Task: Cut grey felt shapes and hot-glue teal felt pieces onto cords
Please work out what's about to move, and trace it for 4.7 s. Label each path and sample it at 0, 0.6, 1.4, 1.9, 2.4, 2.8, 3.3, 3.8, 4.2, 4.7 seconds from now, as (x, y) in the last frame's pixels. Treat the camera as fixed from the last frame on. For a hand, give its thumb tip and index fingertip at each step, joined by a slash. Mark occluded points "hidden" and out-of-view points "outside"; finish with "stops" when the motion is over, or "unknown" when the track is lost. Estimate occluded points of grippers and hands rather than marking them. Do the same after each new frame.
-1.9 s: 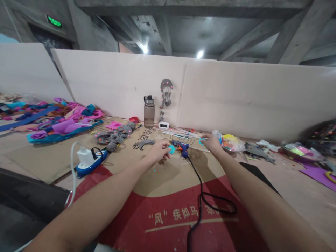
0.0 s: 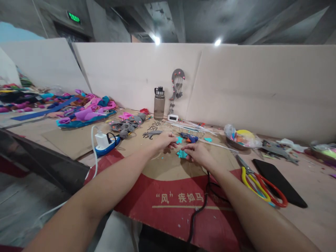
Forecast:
small teal felt piece: (180, 140) (178, 140) (173, 148) stops
grey yarn ball: (142, 117) (142, 117) (142, 117) (142, 117) (140, 118) (180, 123) (145, 99) (164, 139) (163, 141) (141, 118)
left hand: (178, 140)/(177, 141) (177, 140)/(176, 142) (168, 134)/(169, 134) unknown
right hand: (185, 150)/(181, 151) (201, 141)/(198, 142) (197, 140)/(195, 141) (195, 140)/(192, 141) (192, 141)/(189, 141) (175, 151)/(179, 126) (174, 161)/(168, 173) (188, 134)/(184, 143) (177, 143)/(176, 151) (176, 145)/(176, 152)

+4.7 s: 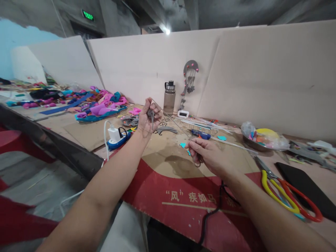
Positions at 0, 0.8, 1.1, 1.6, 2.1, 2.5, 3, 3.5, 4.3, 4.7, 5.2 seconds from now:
grey yarn ball: (151, 113) (174, 127) (177, 144) (173, 139) (185, 139) (188, 139) (190, 134) (191, 133) (190, 135) (190, 138) (189, 134)
left hand: (147, 99)/(155, 99) (186, 130)/(181, 133) (195, 144)/(190, 147) (188, 133)/(183, 140) (188, 138)/(193, 134) (194, 131)/(199, 134) (194, 145)/(201, 132) (195, 143)/(198, 132) (191, 142)/(200, 134) (193, 145)/(197, 140) (189, 136)/(187, 134)
right hand: (188, 142)/(188, 149) (196, 139)/(192, 141) (200, 131)/(194, 137) (193, 142)/(194, 143) (192, 140)/(194, 139) (191, 141)/(194, 139) (196, 138)/(197, 140) (195, 138)/(199, 134) (196, 141)/(197, 140) (196, 143)/(198, 145) (192, 145)/(196, 147)

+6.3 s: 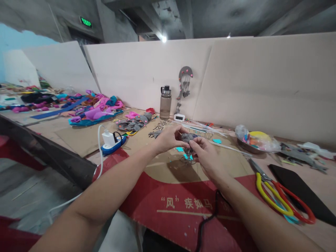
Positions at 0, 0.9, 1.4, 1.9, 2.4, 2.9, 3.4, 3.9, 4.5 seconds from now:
grey yarn ball: (187, 139) (189, 141) (189, 140) (188, 143) (191, 141) (188, 142) (188, 136) (152, 113) (147, 117)
loose tangle of grey cord: hidden hidden hidden hidden hidden hidden (195, 148) (171, 158) (161, 163)
left hand: (190, 147)/(187, 135) (191, 145)/(192, 137) (192, 146)/(190, 136) (191, 151)/(189, 139) (193, 145)/(189, 137) (187, 149)/(191, 141) (191, 143)/(187, 134) (156, 117)/(154, 109) (152, 127)/(151, 126)
right hand: (190, 140)/(192, 142) (193, 144)/(196, 146) (194, 142)/(197, 145) (191, 143)/(195, 146) (195, 142)/(199, 144) (193, 145)/(194, 148) (195, 144)/(198, 146) (170, 150)/(173, 155) (177, 150)/(176, 150)

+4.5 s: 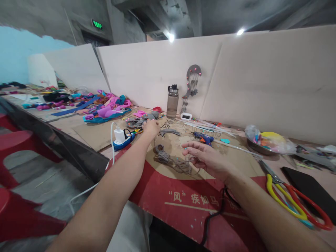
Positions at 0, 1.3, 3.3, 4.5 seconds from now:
loose tangle of grey cord: (169, 159) (155, 153) (156, 148) (153, 140)
left hand: (159, 125)/(159, 125) (158, 152)/(162, 147) (185, 149)/(189, 138) (199, 158)/(199, 153)
right hand: (185, 147)/(184, 147) (208, 132)/(205, 135) (199, 149)/(201, 157) (217, 130)/(201, 139)

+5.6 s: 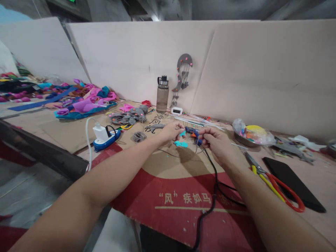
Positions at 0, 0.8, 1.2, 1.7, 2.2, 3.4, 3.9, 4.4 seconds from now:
small teal felt piece: (183, 133) (194, 139) (187, 134) (176, 147) (188, 136) (184, 130) (183, 127) (182, 125)
blue hot glue gun: (195, 134) (195, 134) (195, 134) (195, 134) (195, 134) (197, 134) (197, 132) (208, 124)
left hand: (184, 131)/(184, 130) (200, 143)/(198, 144) (195, 139)/(190, 140) (177, 155)/(174, 153) (194, 142)/(190, 143) (184, 130)/(182, 131) (182, 127)/(180, 129) (181, 126)/(180, 128)
right hand: (202, 136)/(200, 134) (203, 131)/(204, 131) (203, 131)/(203, 130) (187, 165)/(189, 175) (186, 141)/(188, 137) (199, 137)/(200, 142) (198, 133)/(198, 138) (206, 130)/(209, 134)

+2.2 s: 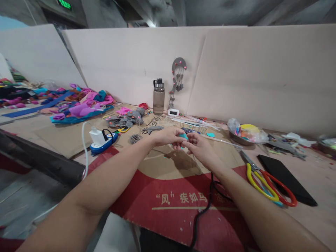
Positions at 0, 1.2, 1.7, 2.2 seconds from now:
small teal felt piece: (184, 137) (180, 131) (179, 129) (178, 127)
blue hot glue gun: (190, 132) (193, 135) (193, 133) (203, 125)
left hand: (190, 142)/(186, 144) (180, 131)/(178, 132) (178, 129)/(177, 130) (177, 127)/(176, 129)
right hand: (182, 142)/(184, 138) (195, 137)/(196, 142) (194, 134)/(194, 139) (201, 130)/(205, 135)

